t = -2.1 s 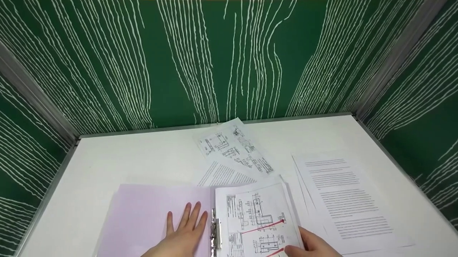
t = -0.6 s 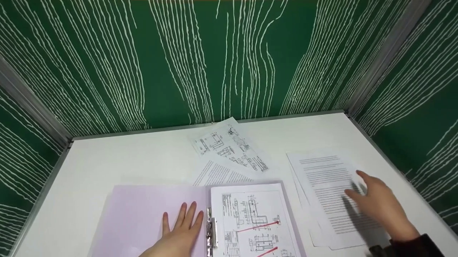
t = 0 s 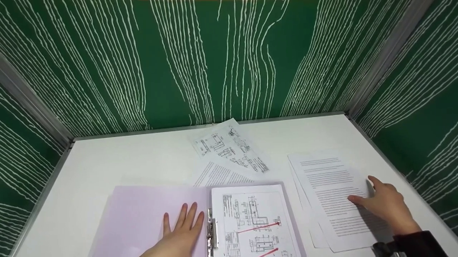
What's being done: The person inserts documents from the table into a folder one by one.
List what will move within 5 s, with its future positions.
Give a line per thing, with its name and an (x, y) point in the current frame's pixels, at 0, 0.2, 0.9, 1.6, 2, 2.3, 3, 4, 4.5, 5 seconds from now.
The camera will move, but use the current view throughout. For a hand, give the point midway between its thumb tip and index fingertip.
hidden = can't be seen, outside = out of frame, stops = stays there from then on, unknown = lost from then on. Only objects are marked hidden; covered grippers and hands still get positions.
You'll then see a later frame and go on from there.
printed text sheet: (339, 196) (339, 196) (338, 195) (340, 194) (344, 196) (346, 195) (347, 186) (271, 222) (257, 225) (255, 227)
right hand: (370, 186) (370, 185) (371, 184) (372, 186) (374, 191) (374, 193) (373, 190) (303, 232) (292, 237) (291, 239)

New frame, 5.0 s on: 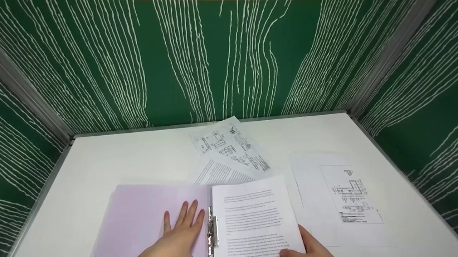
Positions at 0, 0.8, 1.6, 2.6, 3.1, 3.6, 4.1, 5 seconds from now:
printed text sheet: (256, 225) (257, 225) (267, 223) stops
printed text sheet: (221, 178) (221, 178) (221, 178) (221, 178) (221, 178) (224, 176) (220, 174) (204, 145)
right hand: (292, 237) (292, 236) (309, 227) (297, 229) (291, 230) (292, 231) (291, 231) (291, 235)

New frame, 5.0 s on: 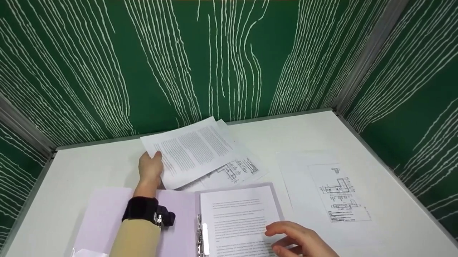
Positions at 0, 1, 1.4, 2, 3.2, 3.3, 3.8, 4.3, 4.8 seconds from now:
printed text sheet: (191, 151) (230, 177) (246, 201) (253, 214) (263, 209) (262, 207) (257, 219) (250, 227) (246, 230)
left hand: (167, 150) (204, 161) (225, 173) (237, 178) (218, 170) (214, 174) (205, 211) (204, 234) (207, 240)
right hand: (278, 240) (294, 182) (288, 162) (273, 191) (284, 203) (286, 202) (287, 225) (282, 241) (278, 246)

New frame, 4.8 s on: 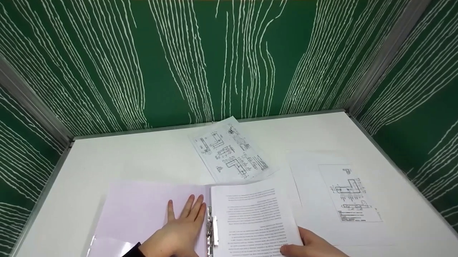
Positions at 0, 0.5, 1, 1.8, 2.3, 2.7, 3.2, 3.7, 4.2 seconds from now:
right hand: (287, 241) (284, 240) (284, 240) (292, 229) (308, 205) (345, 173) (362, 181) (363, 181) (362, 177)

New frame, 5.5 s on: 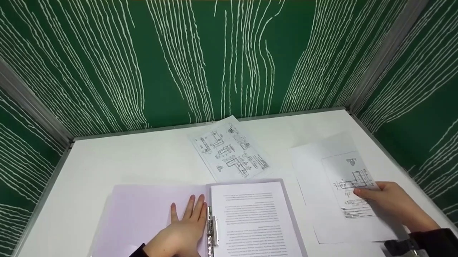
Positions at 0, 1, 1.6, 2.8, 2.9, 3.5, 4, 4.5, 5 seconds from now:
sheet with small framed technical drawing: (341, 188) (326, 191) (291, 210) (258, 225) stops
right hand: (364, 191) (353, 192) (318, 209) (291, 240) stops

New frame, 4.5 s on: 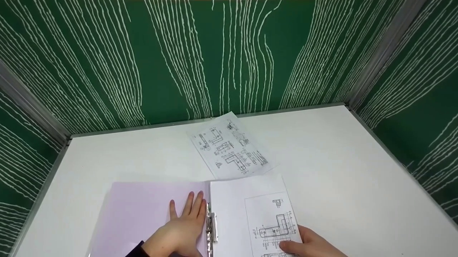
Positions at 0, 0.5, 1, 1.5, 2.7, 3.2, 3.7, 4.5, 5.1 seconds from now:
sheet with several technical drawings: (228, 146) (228, 146) (228, 146) (228, 146) (228, 147) (228, 147) (230, 148) (250, 146) (283, 143)
right hand: (285, 236) (287, 233) (300, 223) (303, 204) (261, 143) (262, 145) (263, 145) (281, 145) (307, 147)

